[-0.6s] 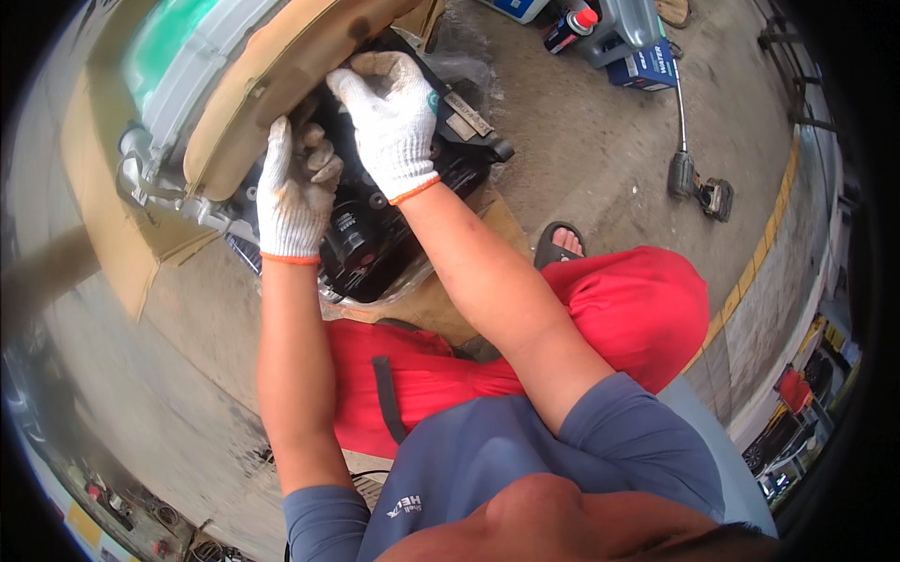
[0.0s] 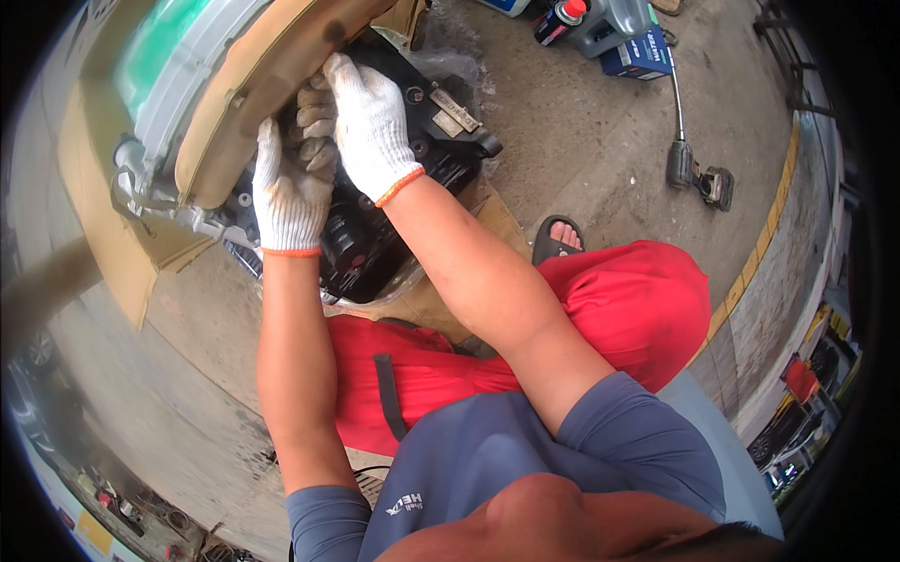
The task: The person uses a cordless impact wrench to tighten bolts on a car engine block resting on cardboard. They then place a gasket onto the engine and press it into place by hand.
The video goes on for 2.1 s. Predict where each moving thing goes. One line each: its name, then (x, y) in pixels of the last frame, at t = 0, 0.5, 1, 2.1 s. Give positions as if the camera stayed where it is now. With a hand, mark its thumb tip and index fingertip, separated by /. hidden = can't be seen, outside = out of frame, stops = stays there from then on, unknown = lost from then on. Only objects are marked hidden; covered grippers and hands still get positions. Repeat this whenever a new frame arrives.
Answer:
left hand: (262, 122)/(296, 93) (261, 124)/(293, 95) (264, 122)/(292, 96) (371, 264)/(395, 264)
right hand: (334, 57)/(317, 78) (340, 47)/(314, 83) (341, 49)/(322, 72) (457, 99)/(458, 117)

